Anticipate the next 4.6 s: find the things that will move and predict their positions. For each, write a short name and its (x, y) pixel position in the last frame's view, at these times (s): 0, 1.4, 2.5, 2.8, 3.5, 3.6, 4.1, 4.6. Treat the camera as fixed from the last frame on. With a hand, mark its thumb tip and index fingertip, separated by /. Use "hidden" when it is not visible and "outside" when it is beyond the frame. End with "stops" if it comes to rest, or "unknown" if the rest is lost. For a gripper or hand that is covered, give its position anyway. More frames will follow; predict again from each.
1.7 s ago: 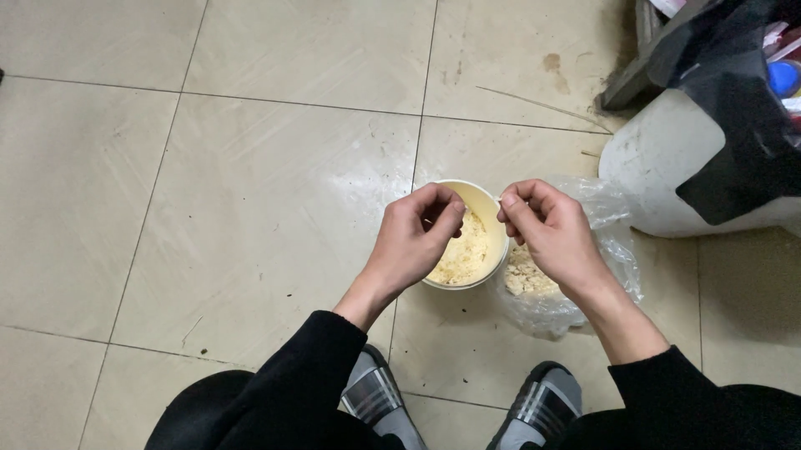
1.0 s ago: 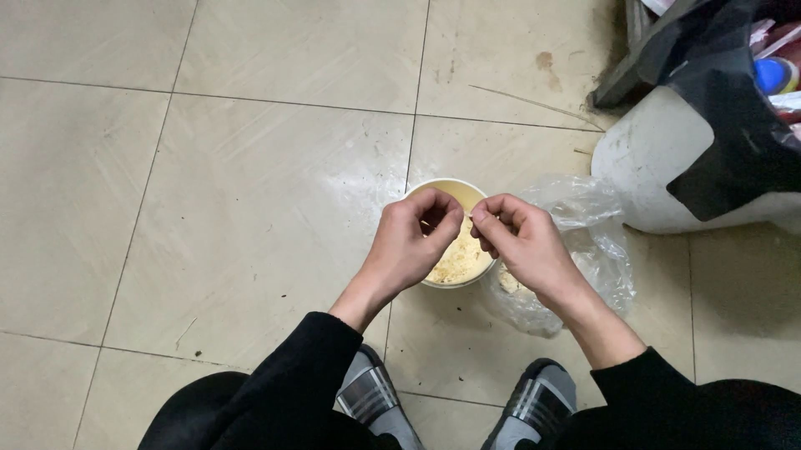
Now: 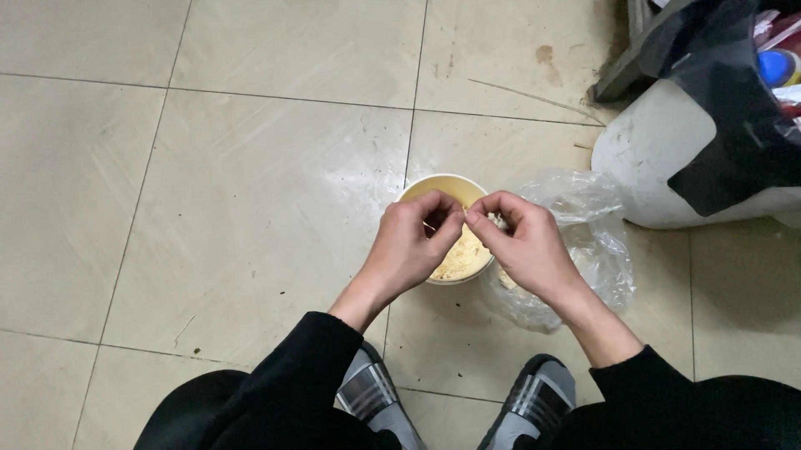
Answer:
small pale piece of food: (466, 212) (470, 211) (483, 222) (469, 211) (470, 199) (470, 195) (474, 198) (495, 181)
left hand: (464, 219)/(462, 221) (459, 216)/(455, 220) (477, 221)/(476, 207) (463, 209)/(464, 209) (456, 194)/(455, 194) (453, 194)/(455, 191) (468, 200)/(467, 196) (458, 182)/(457, 185)
right hand: (471, 219)/(470, 217) (480, 206)/(473, 214) (500, 184)/(475, 180) (471, 212)/(464, 184) (485, 201)/(471, 183) (490, 195)/(472, 186) (478, 197)/(471, 196) (498, 186)/(489, 194)

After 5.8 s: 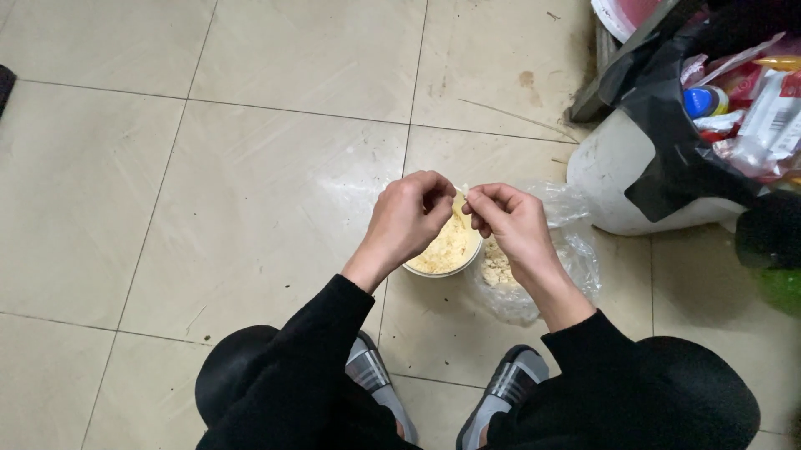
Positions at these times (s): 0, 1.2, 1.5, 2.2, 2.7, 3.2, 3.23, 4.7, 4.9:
small pale piece of food: (463, 191) (460, 194) (475, 195) (472, 194) (464, 199) (473, 197) (473, 197) (489, 209) (487, 213)
left hand: (451, 202)/(452, 197) (461, 201)/(456, 201) (442, 181)/(443, 183) (447, 188)/(446, 191) (457, 206)/(459, 200) (450, 192)/(449, 193) (448, 189)/(448, 191) (444, 195)/(448, 191) (447, 197)/(451, 194)
right hand: (471, 195)/(466, 196) (466, 199)/(463, 201) (479, 196)/(473, 200) (473, 195)/(470, 200) (469, 199)/(463, 200) (476, 199)/(471, 202) (477, 198)/(472, 201) (465, 200)/(465, 194) (492, 180)/(466, 185)

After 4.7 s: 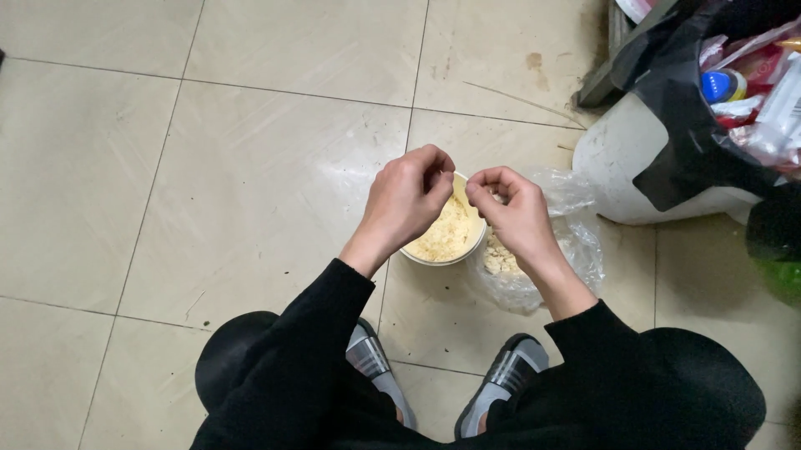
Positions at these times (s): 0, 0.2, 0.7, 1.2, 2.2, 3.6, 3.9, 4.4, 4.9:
small pale piece of food: (493, 196) (491, 201) (473, 198) (474, 188) (475, 198) (463, 193) (469, 200) (469, 195) (473, 189)
left hand: (448, 181)/(451, 177) (450, 183)/(455, 180) (464, 200)/(466, 196) (446, 175)/(447, 176) (456, 192)/(460, 185) (458, 188)/(454, 192) (461, 196)/(458, 200) (464, 198)/(457, 194) (455, 184)/(450, 189)
right hand: (468, 187)/(469, 181) (497, 166)/(470, 171) (485, 181)/(466, 174) (480, 187)/(476, 167) (480, 179)/(460, 189) (466, 201)/(466, 167) (469, 198)/(471, 165) (474, 192)/(472, 170) (478, 190)/(474, 173)

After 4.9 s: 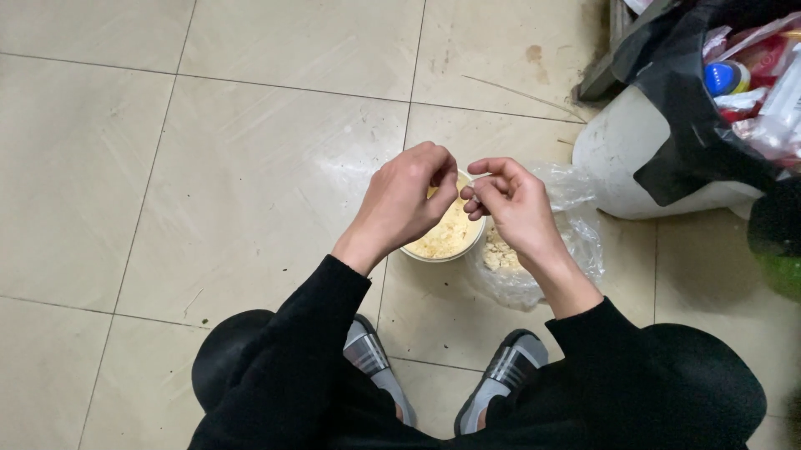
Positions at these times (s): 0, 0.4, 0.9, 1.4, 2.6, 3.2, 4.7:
left hand: (454, 180)/(449, 184) (459, 192)/(457, 191) (465, 192)/(459, 182) (453, 177)/(452, 182) (461, 191)/(458, 195) (456, 179)/(456, 188) (457, 189)/(453, 195)
right hand: (477, 186)/(473, 168) (471, 186)/(468, 166) (480, 183)/(471, 164) (482, 184)/(478, 164) (468, 194)/(467, 161) (464, 186)/(459, 180) (466, 193)/(469, 166)

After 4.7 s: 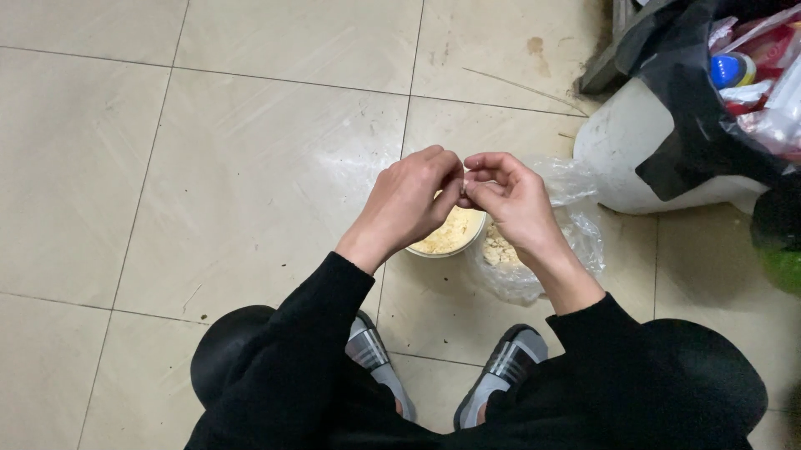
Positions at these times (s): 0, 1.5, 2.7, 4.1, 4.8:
small pale piece of food: (464, 185) (473, 176) (466, 175) (466, 173) (481, 169)
left hand: (458, 184)/(454, 189) (456, 174)/(451, 183) (457, 181)/(452, 186) (454, 180)/(457, 183) (446, 153)/(449, 158)
right hand: (467, 188)/(469, 161) (477, 181)/(478, 159) (468, 178)/(465, 178) (469, 175)/(467, 173) (485, 166)/(480, 171)

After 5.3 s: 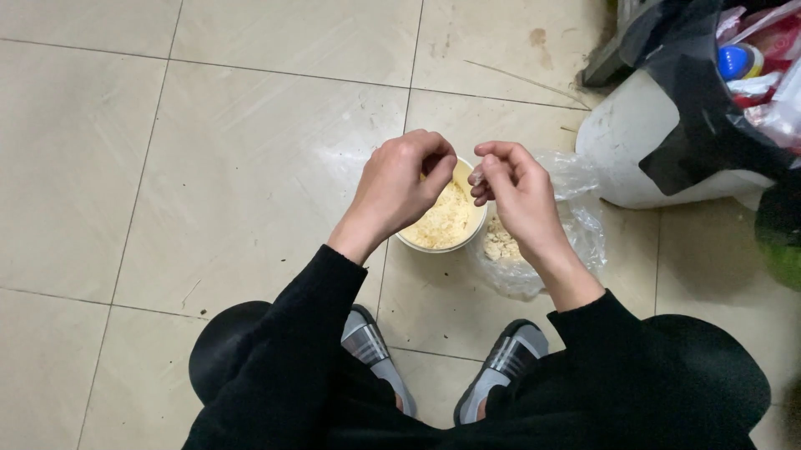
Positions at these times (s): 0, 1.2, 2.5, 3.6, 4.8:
left hand: (450, 165)/(452, 165) (452, 172)/(449, 174) (455, 175)/(453, 181) (459, 179)/(459, 180) (456, 166)/(451, 175)
right hand: (488, 159)/(478, 150) (481, 171)/(475, 154) (464, 181)/(466, 154) (475, 176)/(474, 153) (473, 165)/(467, 176)

